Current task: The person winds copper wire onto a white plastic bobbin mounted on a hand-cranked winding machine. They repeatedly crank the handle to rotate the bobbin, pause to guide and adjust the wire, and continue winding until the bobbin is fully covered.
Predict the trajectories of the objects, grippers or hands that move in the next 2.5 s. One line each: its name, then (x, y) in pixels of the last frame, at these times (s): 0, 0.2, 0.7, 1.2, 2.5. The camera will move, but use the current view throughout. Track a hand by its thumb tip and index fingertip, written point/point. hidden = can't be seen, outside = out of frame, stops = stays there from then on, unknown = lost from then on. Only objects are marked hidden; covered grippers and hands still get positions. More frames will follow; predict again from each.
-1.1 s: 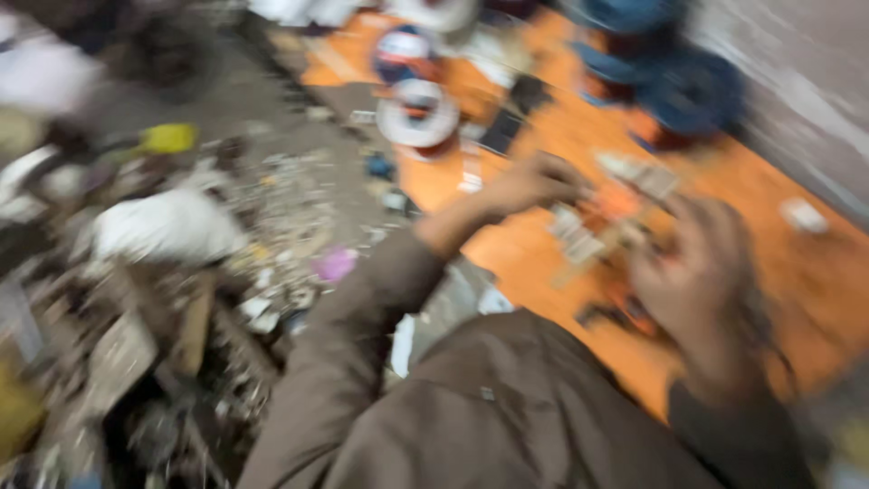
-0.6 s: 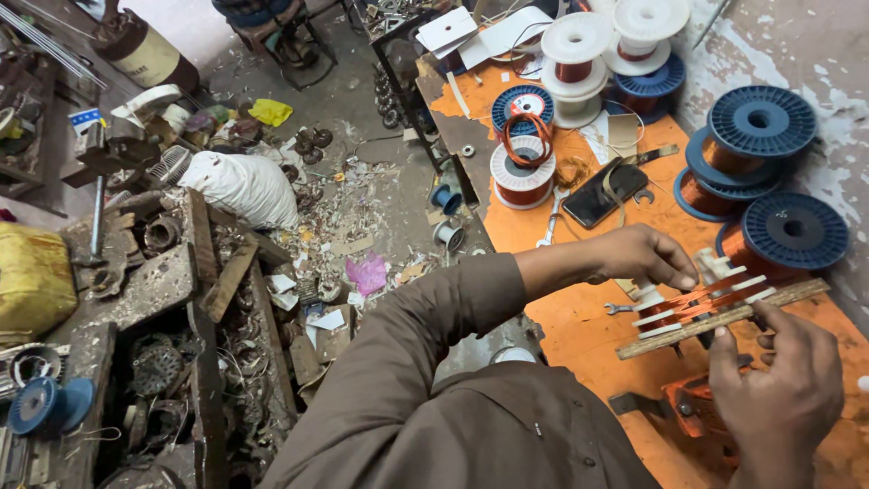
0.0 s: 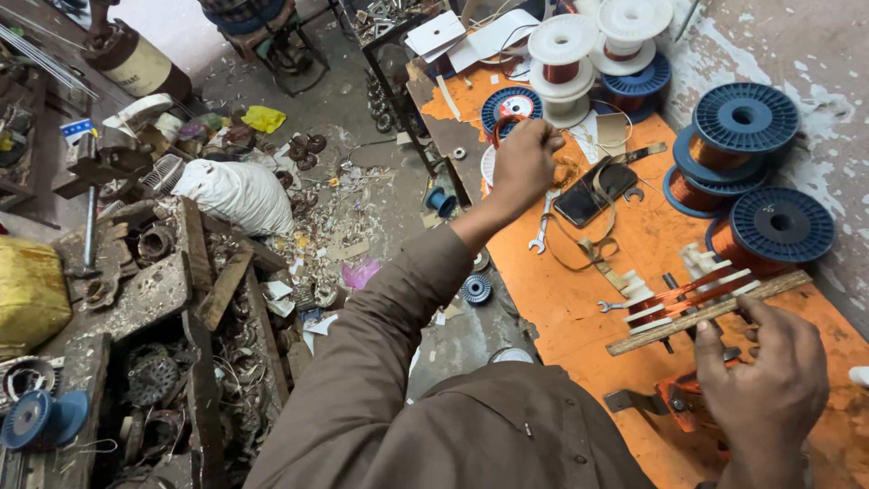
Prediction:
white plastic bobbin with wooden bar and copper windings: (690, 300) (691, 302) (704, 324) (707, 312) (780, 305)
left hand: (558, 142)/(556, 137) (630, 230)/(631, 188) (631, 329)/(617, 316) (508, 349)/(510, 343) (555, 351)/(563, 361)
right hand: (705, 331)/(747, 317) (687, 334)/(759, 314) (687, 346)/(780, 299) (702, 333)/(788, 297) (838, 482)/(836, 486)

